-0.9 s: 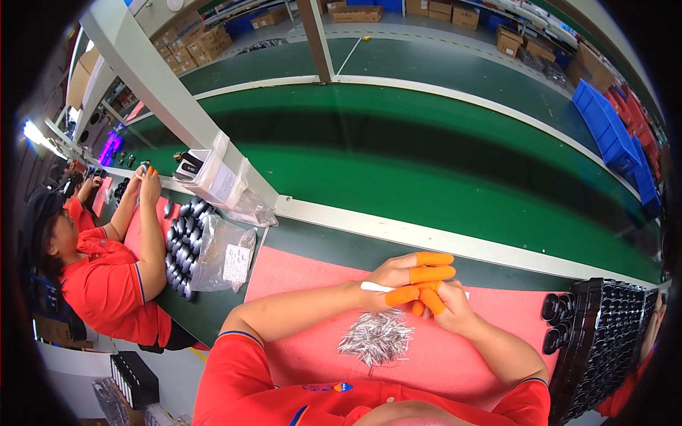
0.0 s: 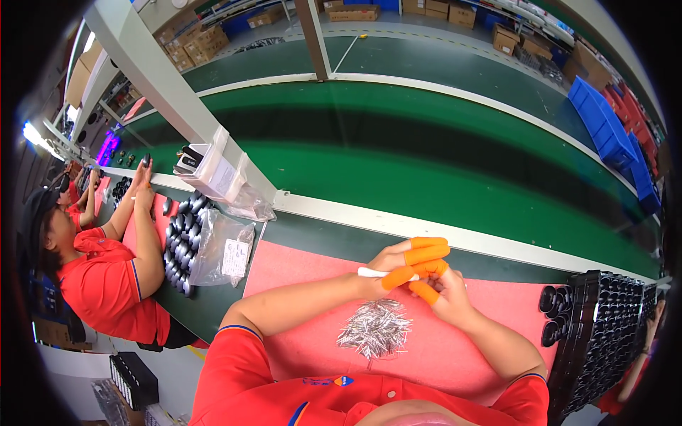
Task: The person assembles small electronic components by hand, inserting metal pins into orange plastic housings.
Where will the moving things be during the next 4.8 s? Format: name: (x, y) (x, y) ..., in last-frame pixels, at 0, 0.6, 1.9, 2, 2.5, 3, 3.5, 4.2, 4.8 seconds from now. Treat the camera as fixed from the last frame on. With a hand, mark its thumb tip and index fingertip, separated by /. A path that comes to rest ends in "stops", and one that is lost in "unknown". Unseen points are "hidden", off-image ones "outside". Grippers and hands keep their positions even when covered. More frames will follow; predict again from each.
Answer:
white plastic stick tool: (377, 274) (382, 275) (389, 275) (393, 274) (401, 272) (404, 268) (406, 272) (408, 274) (412, 272)
left hand: (417, 276)/(442, 250) (422, 272)/(443, 262) (427, 273)/(446, 257) (429, 275)/(448, 254) (432, 275)/(454, 258) (433, 277)/(453, 259) stops
right hand: (415, 283)/(415, 273) (408, 295)/(409, 282) (416, 290)/(414, 278) (417, 284)/(416, 271) (426, 282)/(425, 268) (429, 279)/(423, 271) (433, 280)/(433, 262) (432, 277)/(429, 263) (430, 287)/(432, 260)

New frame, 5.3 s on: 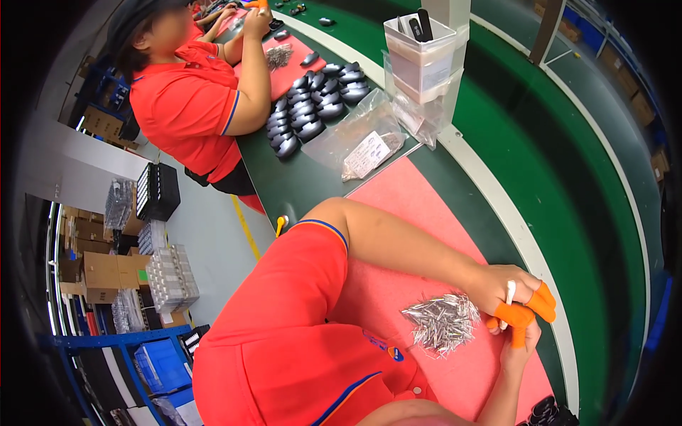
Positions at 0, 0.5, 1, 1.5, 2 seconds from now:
right hand: (506, 320)/(510, 309) (511, 317)/(526, 297) (519, 312)/(533, 296) (517, 314)/(530, 298) (513, 315)/(519, 300)

